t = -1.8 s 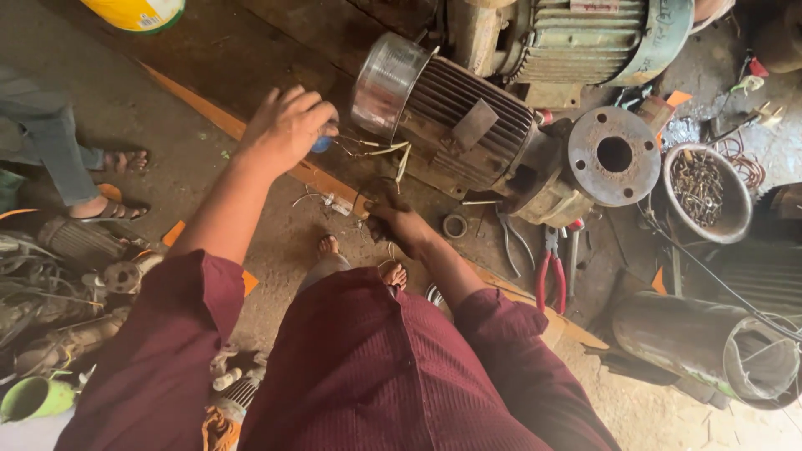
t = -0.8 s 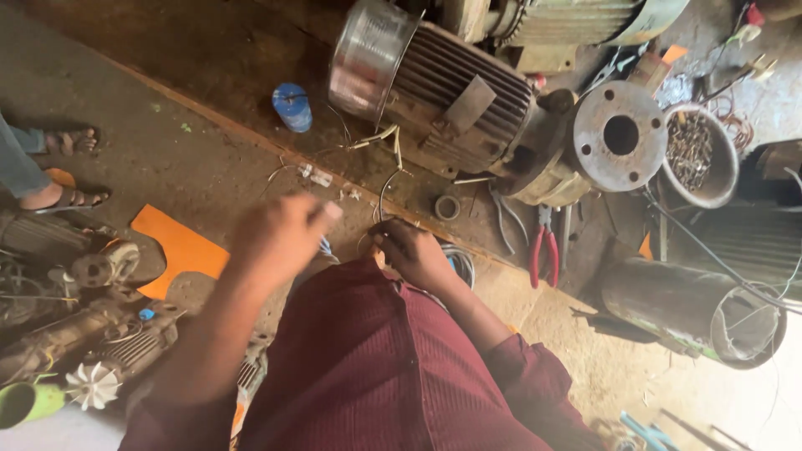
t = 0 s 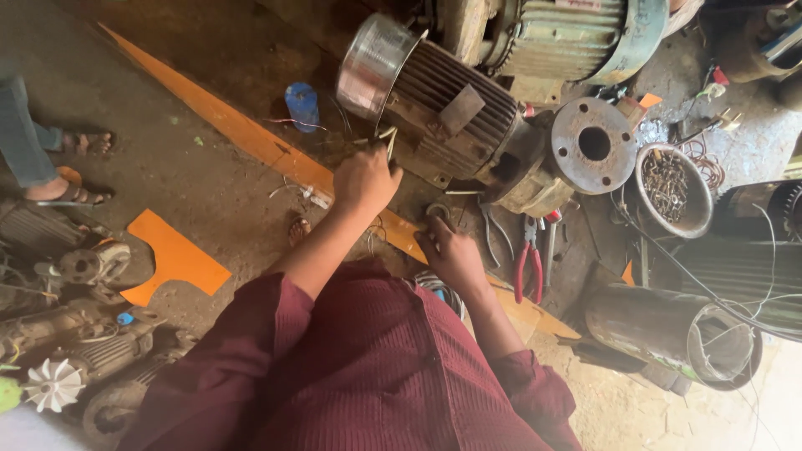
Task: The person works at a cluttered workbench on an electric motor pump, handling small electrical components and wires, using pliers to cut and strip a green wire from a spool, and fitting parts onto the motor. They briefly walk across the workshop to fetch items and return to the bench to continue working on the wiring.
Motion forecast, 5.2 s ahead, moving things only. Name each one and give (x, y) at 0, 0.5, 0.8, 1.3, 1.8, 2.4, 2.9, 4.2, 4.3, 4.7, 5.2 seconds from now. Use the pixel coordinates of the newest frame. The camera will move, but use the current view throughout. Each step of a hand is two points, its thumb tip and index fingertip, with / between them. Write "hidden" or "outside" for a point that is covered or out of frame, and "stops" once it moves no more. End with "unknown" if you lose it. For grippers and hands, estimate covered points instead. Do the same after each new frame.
black electrical tape roll: (437, 214) (437, 215) (423, 211) (388, 185) (380, 180) (375, 163) (371, 159) (362, 163) (364, 166) (384, 167) (371, 169)
left hand: (404, 164)/(381, 158) (396, 167)/(378, 167) (370, 170)/(359, 158) (371, 174)/(360, 166) (368, 171)/(369, 169) (383, 188)/(372, 175) (376, 185)/(372, 164) (379, 181)/(371, 166) (376, 180)/(368, 163) (361, 185)/(371, 164) (384, 187)/(360, 161)
right hand: (418, 236)/(424, 222) (431, 231)/(439, 213) (424, 219)/(424, 209) (386, 190)/(391, 183) (388, 189)/(385, 178) (371, 156)/(386, 138) (384, 169)/(379, 141) (373, 157)/(359, 137) (380, 151)/(370, 132) (395, 182)/(404, 164) (390, 169)/(374, 145)

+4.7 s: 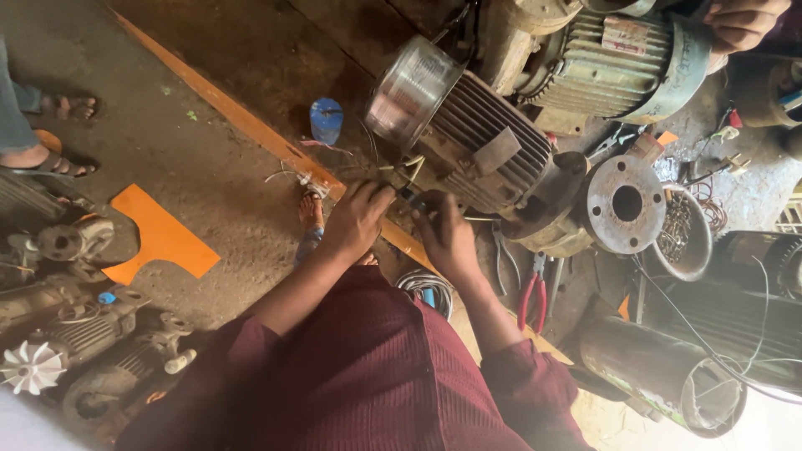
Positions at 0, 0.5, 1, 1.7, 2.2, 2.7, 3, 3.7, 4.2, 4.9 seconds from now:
black electrical tape roll: (406, 195) (392, 196) (393, 207) (391, 178) (384, 195) (389, 212) (388, 184) stops
left hand: (380, 211)/(393, 192) (404, 216)/(383, 188) (405, 220)/(393, 179) (409, 207)/(388, 172) (368, 163)/(386, 205) (400, 223)/(385, 193) (369, 184)/(375, 170) (382, 197)/(373, 205) (383, 195)/(385, 218) (397, 196)/(395, 190)
right hand: (417, 214)/(428, 196) (414, 200)/(399, 174) (420, 192)/(403, 181) (409, 195)/(405, 181) (407, 205)/(400, 185) (410, 204)/(404, 187) (403, 200)/(405, 186) (401, 197)/(404, 184) (409, 213)/(420, 203) (412, 210)/(422, 198)

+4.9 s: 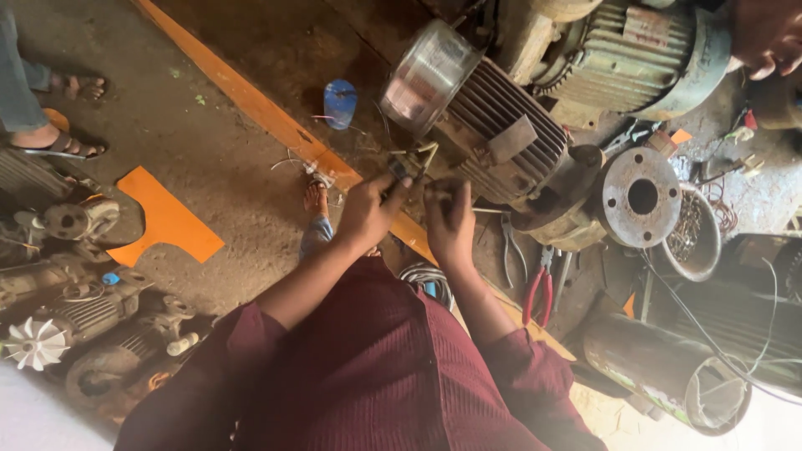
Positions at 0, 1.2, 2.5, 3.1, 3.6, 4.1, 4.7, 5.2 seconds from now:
black electrical tape roll: (400, 169) (422, 178) (404, 200) (410, 180) (402, 172) (409, 179) (404, 166) (399, 196)
left hand: (409, 182)/(406, 176) (406, 181)/(401, 170) (413, 200)/(407, 182) (424, 189)/(400, 154) (385, 146)/(403, 182) (415, 187)/(397, 157) (391, 173)/(380, 166) (413, 207)/(397, 172)
right hand: (423, 197)/(434, 186) (437, 193)/(451, 184) (407, 159)/(413, 149) (435, 180)/(424, 157) (428, 177)/(421, 152) (423, 178)/(420, 157) (414, 182)/(417, 165) (421, 186)/(413, 170)

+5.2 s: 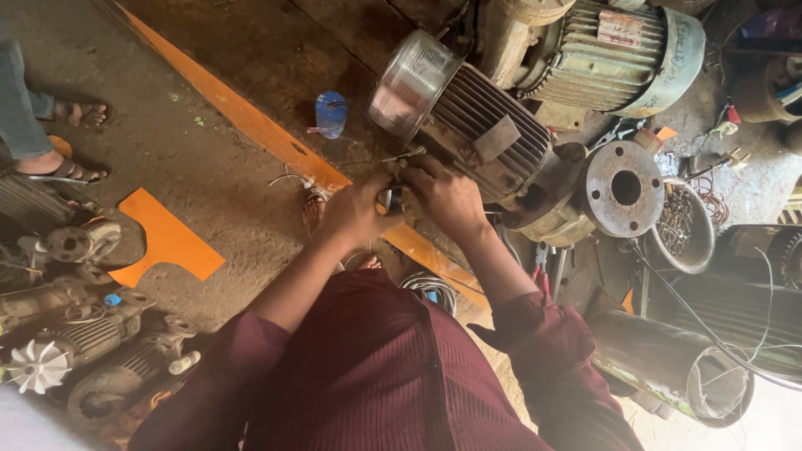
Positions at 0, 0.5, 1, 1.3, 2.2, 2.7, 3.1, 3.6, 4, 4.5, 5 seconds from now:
black electrical tape roll: (391, 200) (388, 169) (384, 189) (389, 175) (389, 202) (387, 178) (394, 201) (400, 194) (398, 175) stops
left hand: (405, 211)/(388, 177) (399, 208)/(390, 165) (374, 158)/(388, 200) (399, 203)/(385, 168) (403, 212)/(396, 184) (389, 183)/(385, 205) (384, 196)/(382, 196) (394, 188)/(390, 188) (399, 201)/(394, 188) (391, 187)/(384, 181) (404, 179)/(407, 189)
right hand: (411, 189)/(403, 173) (405, 185)/(406, 169) (406, 197)/(400, 178) (404, 189)/(404, 176) (413, 195)/(406, 179) (411, 199)/(420, 187) (405, 206)/(415, 186) (410, 209)/(420, 193) (403, 185)/(409, 165) (422, 189)/(435, 177) (417, 196)/(424, 184)

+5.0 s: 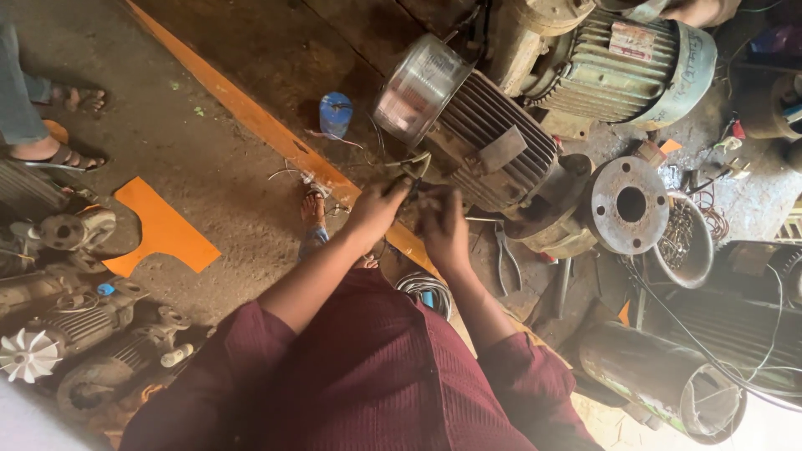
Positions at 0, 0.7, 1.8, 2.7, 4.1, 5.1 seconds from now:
black electrical tape roll: (403, 183) (398, 175) (401, 165) (394, 194) (388, 183) (402, 214)
left hand: (407, 184)/(409, 194) (405, 207)/(393, 185) (408, 199)/(405, 166) (402, 213)/(393, 178) (407, 206)/(383, 165) (394, 191)/(385, 181)
right hand: (419, 202)/(427, 190) (413, 179)/(412, 159) (415, 185)/(414, 167) (395, 197)/(397, 172) (404, 193)/(405, 182) (397, 214)/(399, 205)

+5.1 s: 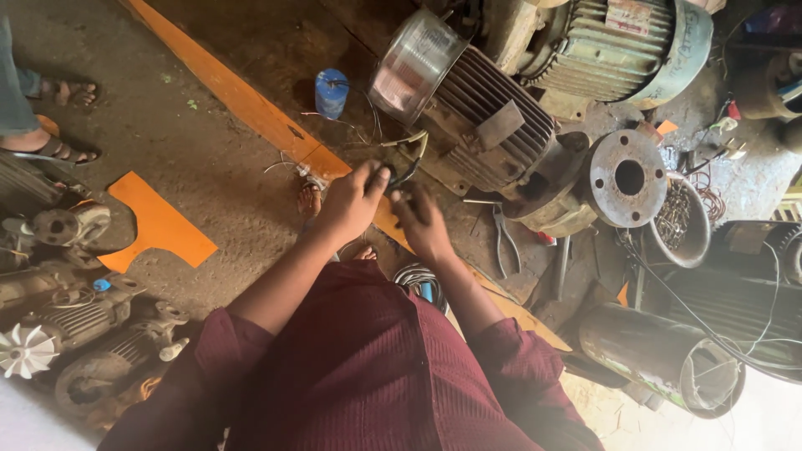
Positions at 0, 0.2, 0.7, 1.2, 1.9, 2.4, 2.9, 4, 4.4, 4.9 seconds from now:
black electrical tape roll: (399, 195) (409, 195) (407, 192) (462, 221) (530, 256) stops
yellow-sleeved motor lead wires: (417, 157) (421, 154) (425, 157) (423, 161) (412, 153) (412, 153) (412, 153) (400, 147) stops
left hand: (390, 172)/(381, 163) (400, 178)/(389, 161) (394, 181)/(395, 170) (392, 204)/(383, 189) (315, 169)/(313, 164) (314, 98)/(324, 94) (304, 177)/(319, 169) (373, 152)/(379, 146) (386, 163)/(395, 160) (380, 159)/(391, 158)
right hand: (393, 196)/(395, 187) (399, 196)/(397, 185) (406, 197)/(402, 190) (480, 251)/(478, 231) (490, 257)/(498, 247) (362, 227)/(367, 211) (344, 255)/(352, 246) (356, 215)/(364, 209) (365, 192)/(372, 194) (374, 194)/(382, 196)

